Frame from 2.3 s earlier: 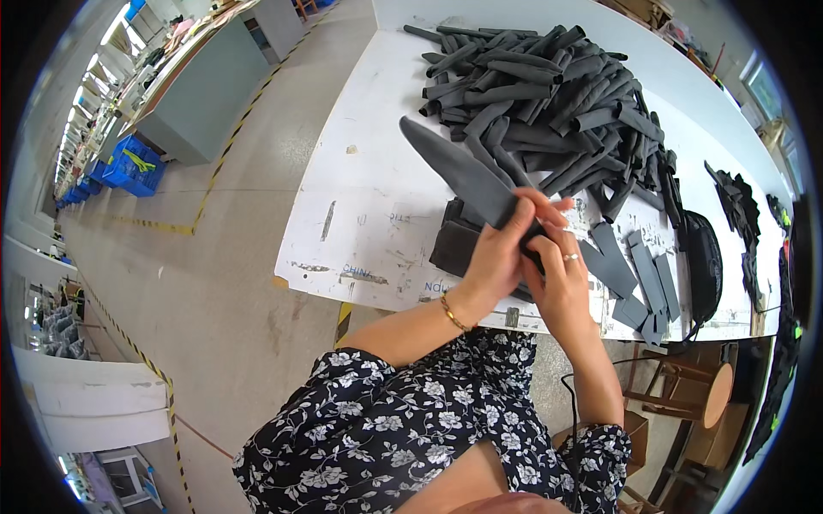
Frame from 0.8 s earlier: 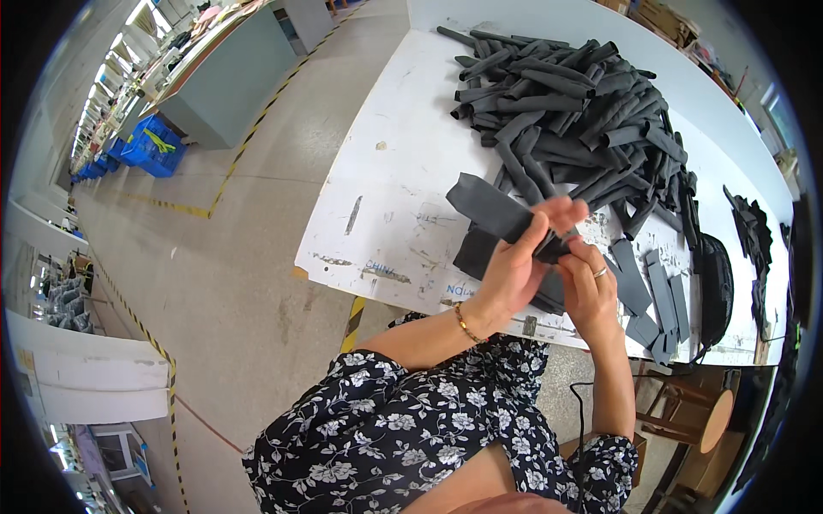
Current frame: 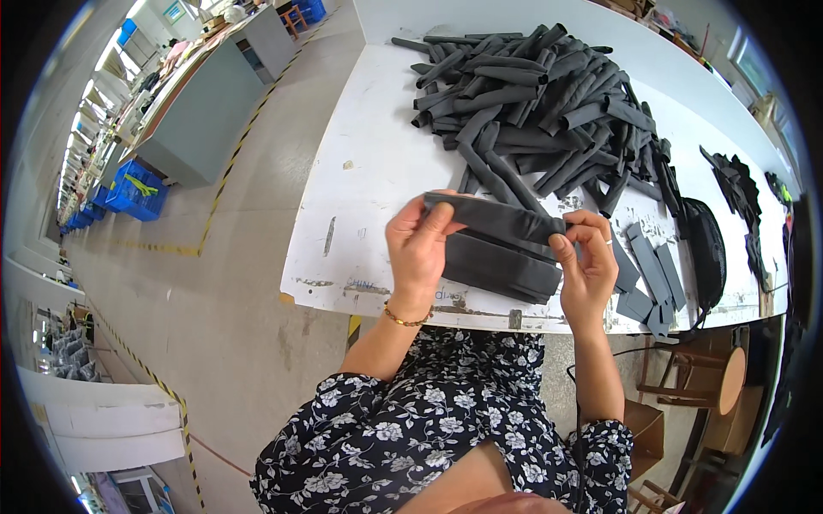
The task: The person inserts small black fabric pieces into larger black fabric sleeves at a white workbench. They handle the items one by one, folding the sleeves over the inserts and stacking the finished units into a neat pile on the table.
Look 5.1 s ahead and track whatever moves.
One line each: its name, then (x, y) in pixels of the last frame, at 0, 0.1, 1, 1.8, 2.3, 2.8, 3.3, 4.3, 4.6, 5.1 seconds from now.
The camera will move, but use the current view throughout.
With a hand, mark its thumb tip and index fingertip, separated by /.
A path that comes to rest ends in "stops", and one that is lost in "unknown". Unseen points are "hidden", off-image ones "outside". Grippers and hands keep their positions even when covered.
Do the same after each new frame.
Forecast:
black fabric sleeve: (495, 218) (503, 219) (512, 232) (520, 237) stops
black fabric sleeve: (471, 153) (471, 153) (471, 153) (432, 136) (500, 172) (480, 171) (485, 167) (462, 191) (464, 190) (478, 189)
small flat dark insert: (621, 263) (621, 263) (621, 263) (612, 250) (530, 225) (582, 224) (575, 235) (556, 248) (542, 241) hidden
left hand: (443, 205)/(451, 192) (430, 196)/(437, 187) (453, 186)/(443, 176) (421, 129)/(434, 127) (492, 170)/(505, 160) (463, 155)/(502, 165) (489, 170)/(504, 157) (523, 196)/(545, 184) (509, 183)/(532, 178) (497, 170)/(519, 157)
right hand: (556, 236)/(565, 243) (566, 238)/(580, 230) (555, 241)/(567, 234) (624, 261)/(626, 253) (533, 242)/(532, 228) (571, 248)/(588, 232) (567, 258)/(569, 219) (554, 268)/(568, 242) (536, 255)/(545, 239) (553, 249)/(559, 239)

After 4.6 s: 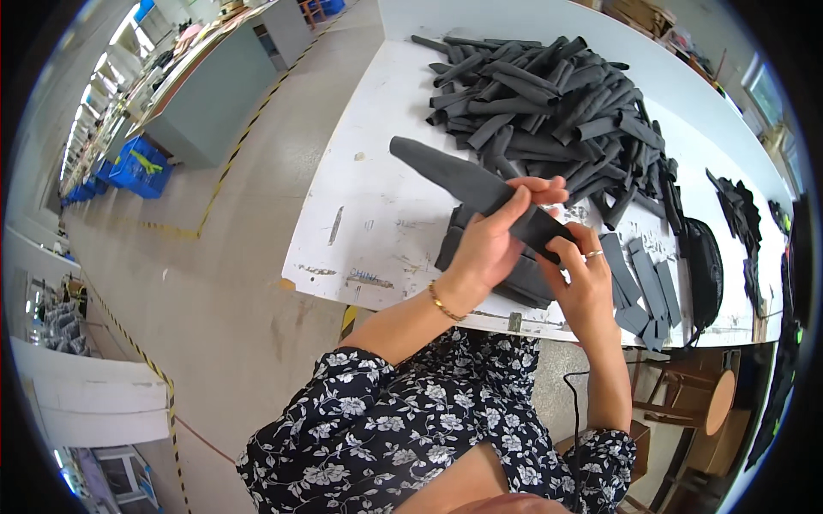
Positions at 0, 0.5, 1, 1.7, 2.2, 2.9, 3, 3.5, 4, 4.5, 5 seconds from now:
black fabric sleeve: (476, 189) (490, 190) (486, 201) (481, 189) (510, 219) (513, 226) (515, 227) (510, 233) (512, 247) stops
left hand: (521, 186)/(543, 182) (510, 173)/(532, 161) (522, 199)/(545, 194) (507, 179)/(540, 153) (458, 194)/(467, 187) (468, 198)/(477, 189) (467, 198)/(475, 192) (443, 194)/(459, 193) (503, 238)/(497, 204) (487, 236)/(490, 223) (463, 215)/(471, 200)
right hand: (541, 259)/(551, 243) (557, 254)/(565, 244) (544, 247)/(549, 242) (573, 243)/(585, 211) (571, 242)/(583, 241) (573, 247)/(587, 244) (572, 248)/(586, 237) (561, 264)/(568, 259) (542, 265)/(555, 249) (543, 263)/(553, 258) (549, 254)/(558, 246)

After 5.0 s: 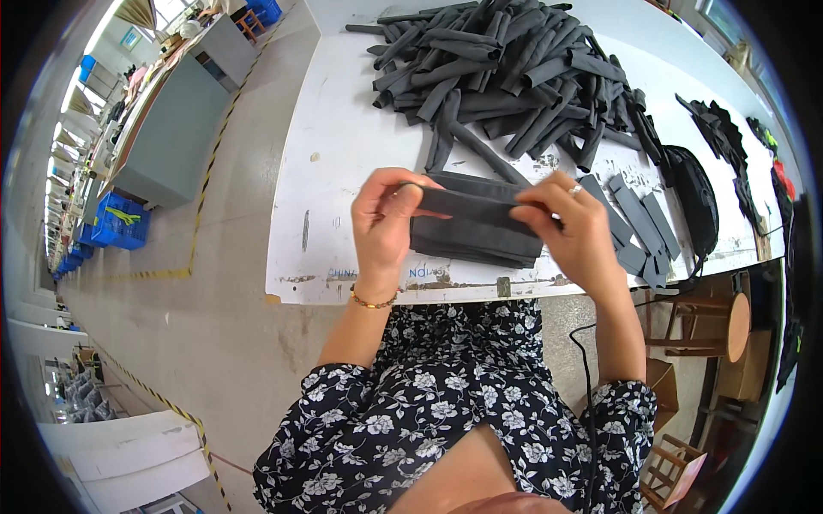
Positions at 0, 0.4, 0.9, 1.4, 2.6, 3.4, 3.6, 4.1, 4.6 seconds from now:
black fabric sleeve: (485, 152) (485, 152) (485, 152) (485, 152) (462, 126) (451, 130) (455, 131) (462, 135) (437, 149)
small flat dark insert: (607, 211) (607, 211) (607, 211) (607, 211) (510, 168) (548, 194) (531, 185) (538, 168) (526, 209)
left hand: (417, 191)/(423, 173) (404, 187)/(416, 183) (398, 163)/(409, 164) (416, 196)/(402, 188) (466, 125)/(477, 110) (460, 130)/(464, 122) (464, 128)/(466, 122) (482, 142)/(472, 122) (513, 162)/(538, 147)
right hand: (520, 212)/(528, 201) (541, 223)/(546, 216) (552, 198)/(552, 195) (551, 225)/(559, 221) (540, 181)/(505, 154) (563, 217)/(561, 181) (555, 204)/(549, 176) (563, 188)/(557, 166) (508, 209)/(523, 180)

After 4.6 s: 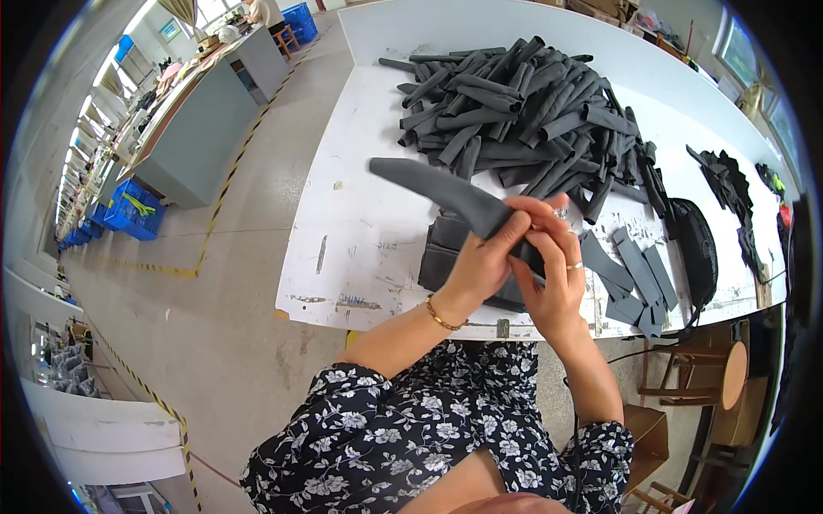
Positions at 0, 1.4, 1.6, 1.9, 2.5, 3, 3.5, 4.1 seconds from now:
black fabric sleeve: (457, 197) (457, 215) (457, 216) (466, 207) (484, 226) (487, 227) (488, 214) (487, 257)
left hand: (523, 215)/(546, 202) (489, 207)/(515, 196) (489, 208)/(516, 196) (456, 193)/(485, 180) (434, 205)/(444, 201) (437, 206)/(441, 200) (423, 198)/(424, 191) (446, 225)/(438, 221)
right hand: (514, 256)/(530, 231) (530, 253)/(536, 252) (529, 252)/(535, 249) (537, 248)/(542, 247) (553, 271)/(555, 261) (543, 262)/(556, 245) (552, 218)/(553, 209) (557, 262)/(556, 265)

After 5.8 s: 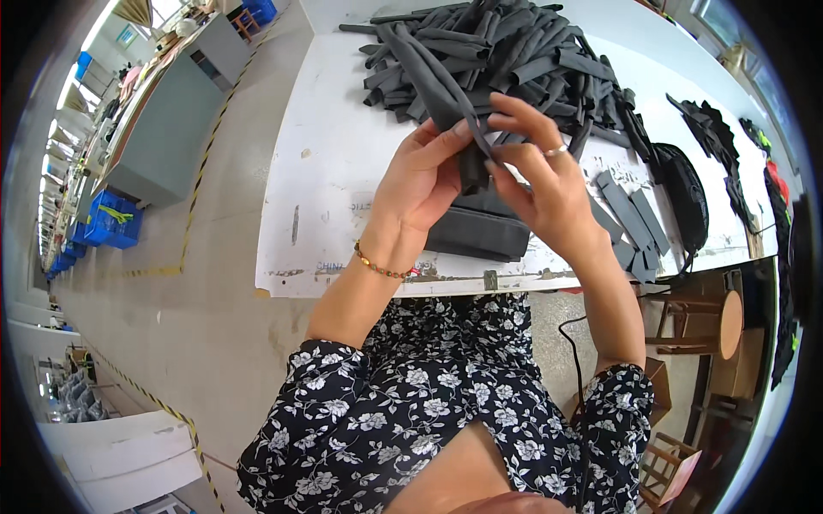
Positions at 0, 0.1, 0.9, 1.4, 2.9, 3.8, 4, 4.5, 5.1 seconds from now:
black fabric sleeve: (442, 109) (439, 105) (398, 136) (393, 134) (418, 138) (406, 143) (415, 140) (425, 146) (443, 165)
small flat dark insert: (460, 100) (457, 101) (557, 190) (555, 184) (520, 162) (516, 193) (509, 194) hidden hidden
left hand: (453, 121)/(466, 114) (454, 122)/(462, 114) (422, 125)/(420, 113) (416, 117)/(423, 114) (437, 121)/(444, 115) (478, 149)/(489, 109) (482, 139)/(508, 135) (468, 135)/(492, 125) (456, 148)/(485, 132)
right hand: (500, 169)/(511, 157) (491, 181)/(510, 169) (557, 155)/(556, 135) (554, 153)/(549, 141) (542, 185)/(523, 152) (510, 205)/(521, 162) (497, 200)/(504, 164) (507, 201)/(513, 184) (524, 205)/(532, 201)

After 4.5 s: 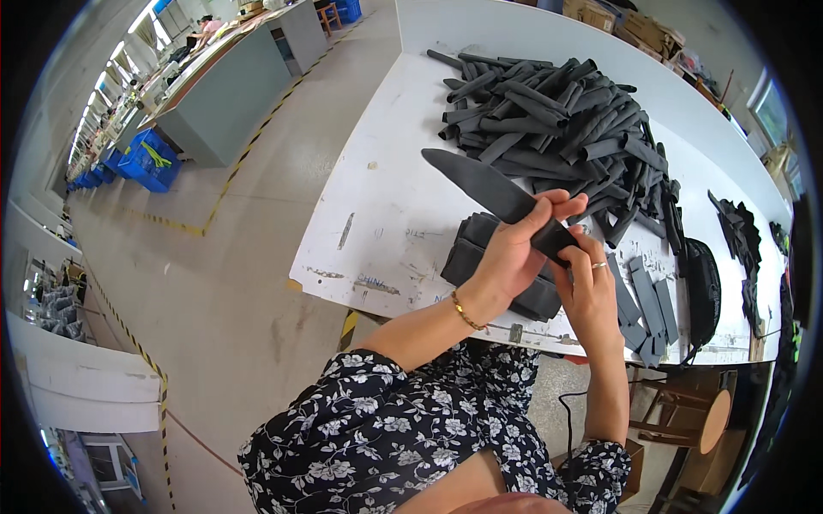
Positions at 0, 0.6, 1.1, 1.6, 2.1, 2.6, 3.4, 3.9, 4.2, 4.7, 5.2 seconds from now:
black fabric sleeve: (499, 197) (512, 219) (508, 222) (502, 213) (533, 240) (526, 241) (535, 251) stops
black fabric sleeve: hidden hidden hidden (503, 147) (503, 147) (503, 147) (503, 147) (497, 133) (521, 151) (589, 178) (542, 174)
small flat dark insert: hidden hidden hidden hidden hidden hidden (615, 282) (610, 286) (605, 291) (573, 218) (595, 246)
left hand: (542, 199)/(563, 195) (535, 209)/(559, 201) (536, 220)/(561, 211) (509, 194)/(544, 183) (458, 205)/(476, 198) (468, 187)/(468, 191) (479, 131)/(471, 133) (488, 136)/(488, 136) (504, 148)/(520, 152) (555, 170)/(576, 182) (534, 166)/(544, 164)
right hand: (556, 264)/(567, 252) (571, 272)/(581, 271) (563, 268)/(572, 269) (566, 257)/(578, 257) (579, 267)/(593, 265) (578, 256)/(581, 252) (632, 277)/(635, 274) (610, 304)/(612, 300) (656, 249)/(662, 229) (576, 249)/(582, 215) (597, 266)/(613, 232)

